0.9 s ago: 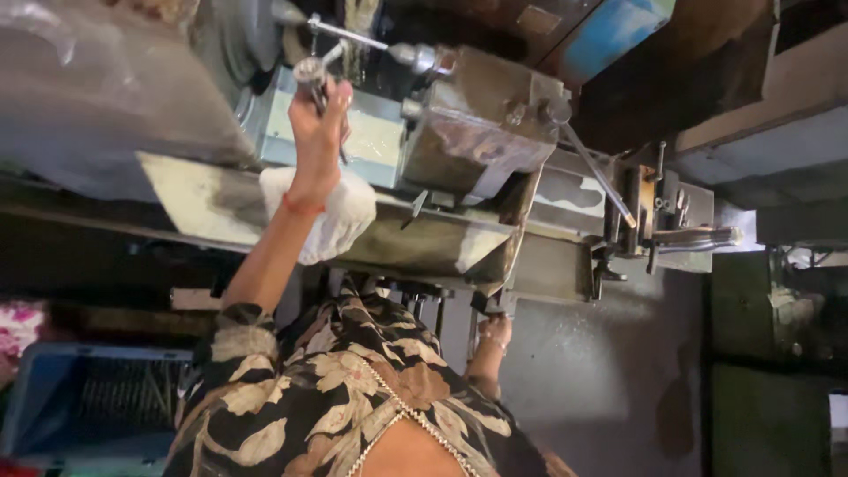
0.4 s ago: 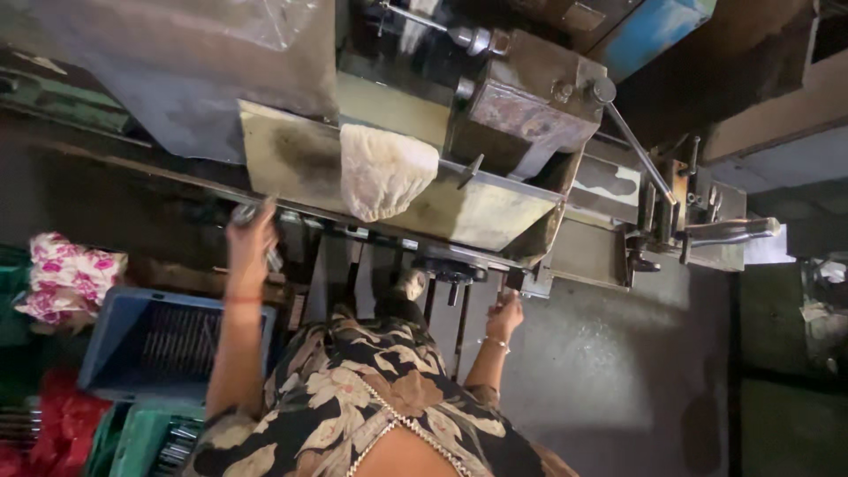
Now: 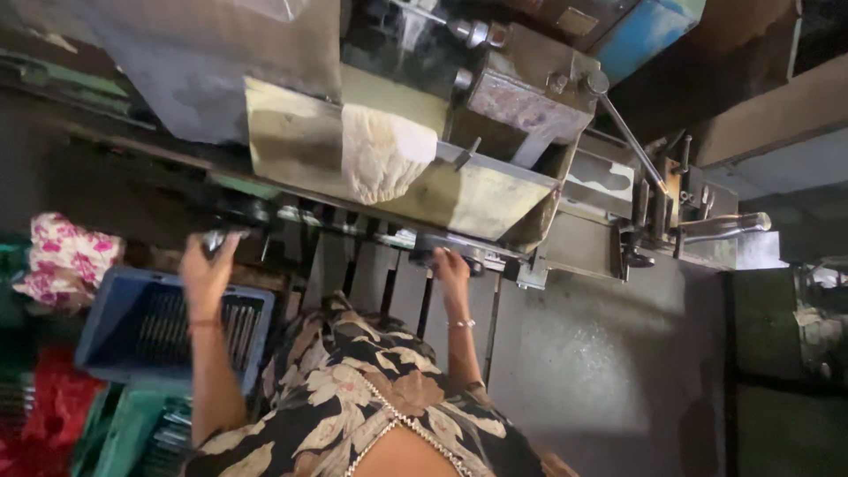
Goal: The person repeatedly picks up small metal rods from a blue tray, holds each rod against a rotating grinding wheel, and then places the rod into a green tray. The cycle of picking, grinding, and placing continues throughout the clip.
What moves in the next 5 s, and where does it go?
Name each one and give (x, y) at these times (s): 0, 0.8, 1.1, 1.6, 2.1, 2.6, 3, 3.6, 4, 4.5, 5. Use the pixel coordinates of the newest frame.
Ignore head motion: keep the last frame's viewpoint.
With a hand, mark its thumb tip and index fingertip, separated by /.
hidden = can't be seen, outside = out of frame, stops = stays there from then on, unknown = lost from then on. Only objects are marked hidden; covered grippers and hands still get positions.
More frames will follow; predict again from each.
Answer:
steel rod: (212, 246) (406, 305) (342, 304) (268, 305) hidden hidden hidden hidden hidden hidden hidden
metal ring clamp with screw: (217, 240) (409, 303) (353, 299) (275, 291) (337, 294) (343, 309) (327, 317) (311, 322) (279, 319) (326, 340) (322, 319)
steel rod: hidden hidden hidden hidden hidden hidden hidden (166, 436) (231, 345) (299, 370) (296, 366)
left hand: (237, 236)/(220, 238) (432, 295)/(403, 303) (363, 277)/(354, 302) (284, 298)/(293, 303) (248, 343)/(251, 337) (160, 396)/(166, 397) (164, 416)/(157, 407) (186, 431)/(182, 429) (240, 338)/(237, 316) (327, 359)/(317, 340) (335, 322)/(328, 322)
right hand: (437, 248)/(433, 251) (441, 279)/(427, 286) (392, 290)/(375, 288) (299, 286)/(295, 279) (361, 301)/(354, 298) (374, 309)/(362, 309) (354, 317)/(346, 316) (336, 325)/(329, 320) (303, 325)/(302, 315) (355, 323)/(343, 335) (350, 335)/(360, 330)

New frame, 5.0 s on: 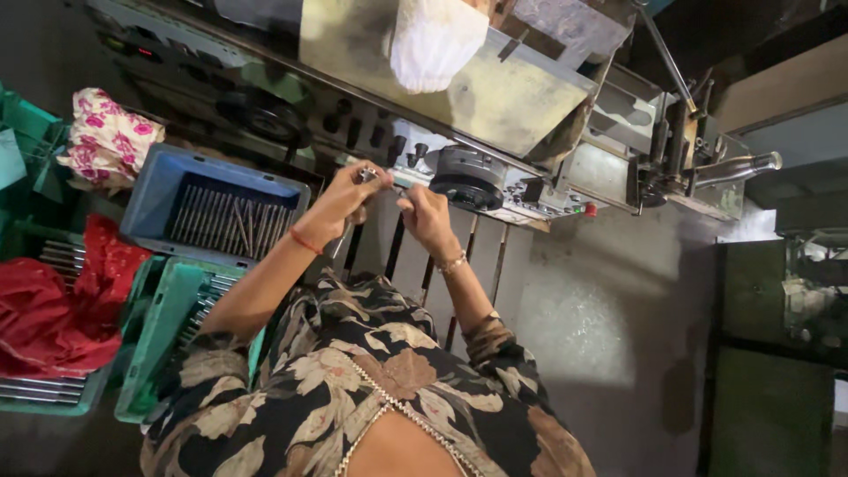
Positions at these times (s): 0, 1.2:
metal ring clamp with screw: (375, 179) (430, 200)
steel rod: (350, 219) (412, 213)
left hand: (389, 179)/(381, 182) (448, 204)/(437, 203)
right hand: (401, 195)/(407, 197) (448, 242)/(440, 246)

